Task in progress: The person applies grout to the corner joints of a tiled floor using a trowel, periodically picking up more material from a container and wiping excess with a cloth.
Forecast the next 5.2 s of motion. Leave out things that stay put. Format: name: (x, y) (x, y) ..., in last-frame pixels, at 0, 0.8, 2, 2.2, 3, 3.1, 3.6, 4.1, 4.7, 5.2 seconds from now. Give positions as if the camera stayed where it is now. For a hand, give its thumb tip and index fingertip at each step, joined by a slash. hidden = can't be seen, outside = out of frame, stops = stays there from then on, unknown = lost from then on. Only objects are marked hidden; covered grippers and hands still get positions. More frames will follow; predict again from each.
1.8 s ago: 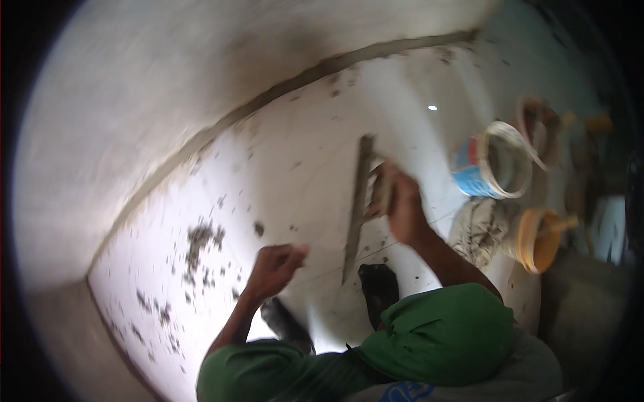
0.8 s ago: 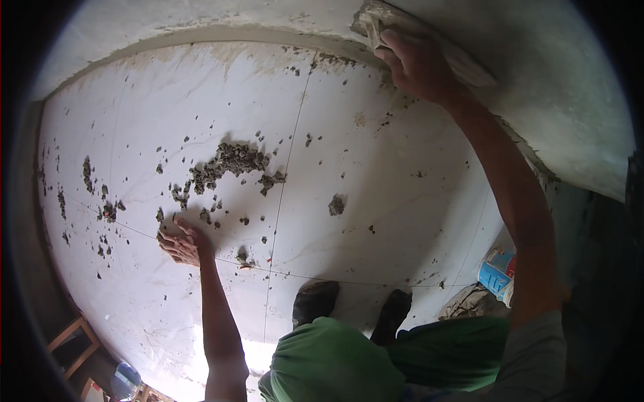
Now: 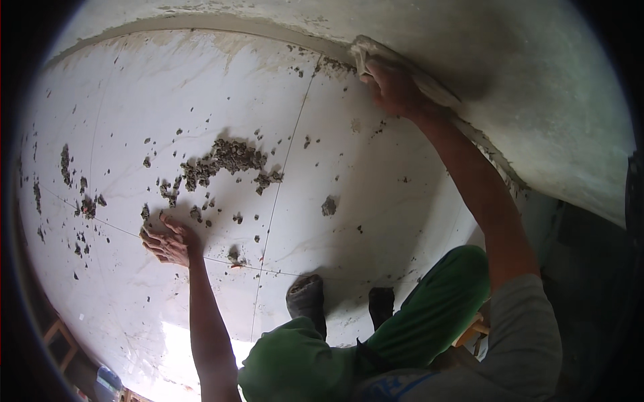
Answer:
flat rectangular trowel: (404, 72) (400, 122) (457, 107) (423, 73) (467, 109) (481, 117) (506, 141) (500, 124) (483, 120) (498, 147)
left hand: (163, 216)/(142, 228) (162, 213)/(140, 226) (160, 257)/(156, 253) (165, 257)/(156, 251) (170, 290)/(168, 286) (168, 285)/(169, 283) (157, 311)/(153, 309) (163, 322)/(161, 321) (154, 320)/(148, 314) (159, 319)/(154, 312)
right hand: (380, 81)/(377, 63) (369, 143)/(368, 133) (421, 109)/(422, 92) (383, 84)/(388, 68) (429, 116)/(431, 97) (439, 117)/(441, 96) (470, 137)/(471, 119) (466, 129)/(467, 110) (455, 128)/(455, 110) (477, 153)/(482, 144)

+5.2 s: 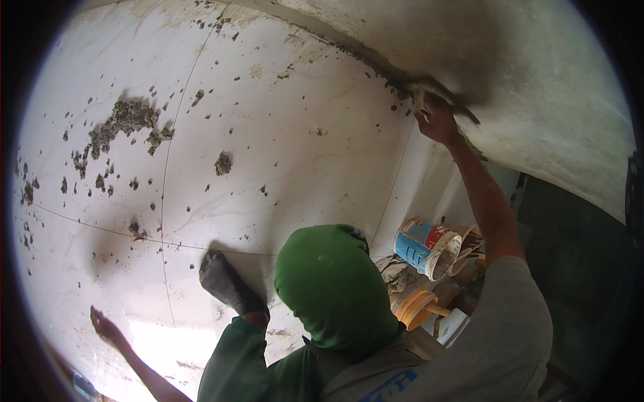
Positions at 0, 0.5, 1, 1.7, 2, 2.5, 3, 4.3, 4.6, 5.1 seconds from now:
flat rectangular trowel: (442, 102) (291, 173) (283, 164) (209, 114) (171, 137) (320, 148) (360, 102) (392, 61) (396, 62) (373, 24)
left hand: (95, 310)/(91, 304) (121, 261)/(113, 255) (130, 265)/(115, 263) (135, 261)/(116, 258) (137, 254)/(118, 252) (133, 261)/(117, 259) stops
right hand: (416, 108)/(422, 99) (254, 194)/(271, 190) (240, 188)/(258, 183) (169, 134)/(184, 127) (124, 141)/(139, 134) (283, 150)/(294, 143) (313, 96)/(324, 94) (352, 74)/(360, 67) (354, 67)/(359, 58) (325, 32)/(337, 27)

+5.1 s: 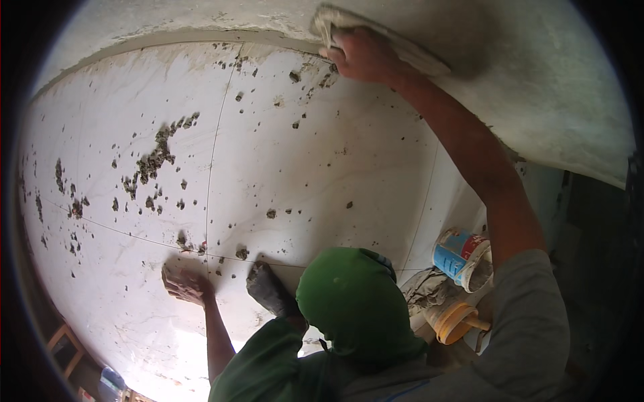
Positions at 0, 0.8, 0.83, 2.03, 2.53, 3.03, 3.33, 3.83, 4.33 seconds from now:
flat rectangular trowel: (379, 38) (398, 53) (401, 54) (360, 61) (316, 55) (329, 53) (305, 48) (360, 58) (340, 52)
left hand: (182, 267)/(165, 266) (170, 300)/(164, 298) (169, 293)/(163, 288) (178, 306)/(183, 305) (179, 302)/(184, 299) (181, 305)/(187, 304) (164, 264)/(165, 260) (170, 307)/(176, 305) (153, 296)/(159, 294)
right hand: (336, 55)/(348, 48) (379, 77)/(385, 63) (374, 78)/(380, 64) (321, 74)/(336, 69) (271, 79)/(283, 71) (284, 66)/(296, 57) (255, 61)/(273, 52) (319, 70)/(326, 55) (299, 64)/(312, 56)

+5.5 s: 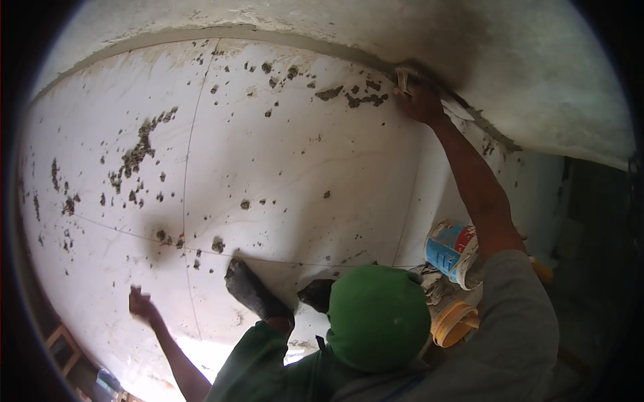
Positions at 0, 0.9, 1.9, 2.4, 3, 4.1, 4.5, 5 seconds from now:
flat rectangular trowel: (433, 92) (402, 232) (421, 272) (420, 271) (419, 279) (470, 336) (405, 310) (428, 270)
white and blue grout bucket: (453, 253) (453, 253) (453, 253) (453, 253) (453, 253) (464, 257) stops
left hand: (132, 287)/(136, 283) (263, 69)/(258, 46) (216, 51)/(213, 48) (212, 46)/(215, 42) (206, 45)/(210, 42) (477, 257)/(467, 232) (458, 195)/(445, 184) (322, 140)/(316, 130)
right hand: (400, 98)/(406, 90) (376, 233)/(381, 224) (414, 271)/(413, 273) (413, 273)/(411, 279) (403, 281)/(406, 279) (476, 333)/(461, 326) (414, 304)/(409, 304) (460, 266)/(450, 266)

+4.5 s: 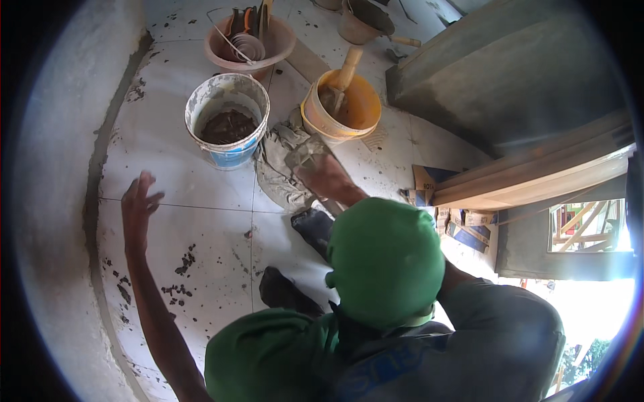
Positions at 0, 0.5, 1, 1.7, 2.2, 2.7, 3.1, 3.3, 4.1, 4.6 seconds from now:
flat rectangular trowel: (317, 171) (269, 141) (332, 152) (335, 171) stops
yellow bucket with mallet: (341, 107) (334, 98) (404, 123) (419, 141) stops
long beige tile strip: (310, 64) (310, 64) (310, 64) (310, 64) (345, 76) (346, 82) (350, 92) (374, 110) (427, 121) (460, 136)
left hand: (145, 177)/(151, 175) (154, 301)/(153, 298) (133, 231)/(132, 226) (165, 201)/(165, 196) (153, 237)/(151, 233) (142, 279)/(144, 276) (140, 303)/(141, 302) (134, 310)/(137, 308) (125, 297)/(127, 298) (118, 276)/(120, 280)
right hand: (300, 172)/(305, 171) (257, 102)/(260, 113) (348, 121)/(343, 125) (351, 145)/(338, 147) (329, 89)/(344, 72) (333, 96)/(336, 72) (345, 107)/(343, 78) (369, 118)/(364, 106) (364, 132)/(361, 125) (380, 166)/(383, 146)

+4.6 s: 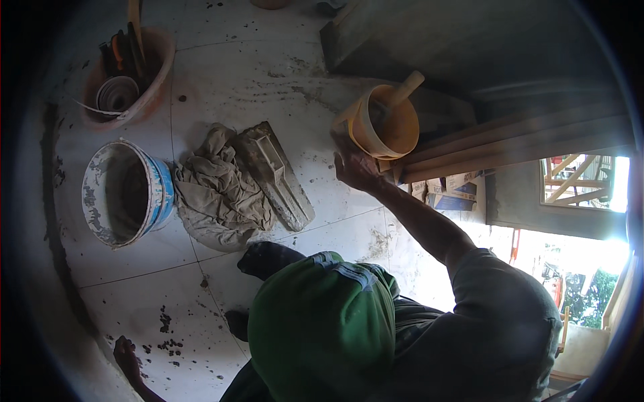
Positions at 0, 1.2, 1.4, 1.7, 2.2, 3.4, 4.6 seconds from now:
flat rectangular trowel: (275, 175) (271, 179) (275, 181) (285, 183) (310, 208) (310, 208) (155, 148)
white and blue grout bucket: (127, 193) (127, 193) (127, 193) (125, 193) (129, 191) (122, 172) (103, 201)
dirty beige cloth: (218, 191) (218, 191) (218, 191) (218, 191) (217, 196) (342, 147) (342, 147)
left hand: (124, 337)/(127, 338) (121, 319)/(126, 322) (123, 276)/(120, 266) (120, 230)/(127, 222) (118, 245)/(125, 232) (116, 196)/(127, 186) (103, 237)/(113, 237)
right hand: (336, 157)/(335, 133) (265, 162)/(268, 135) (271, 168)/(268, 140) (289, 178)/(286, 148) (226, 233)/(208, 193) (312, 203)/(311, 177) (154, 139)/(151, 119)

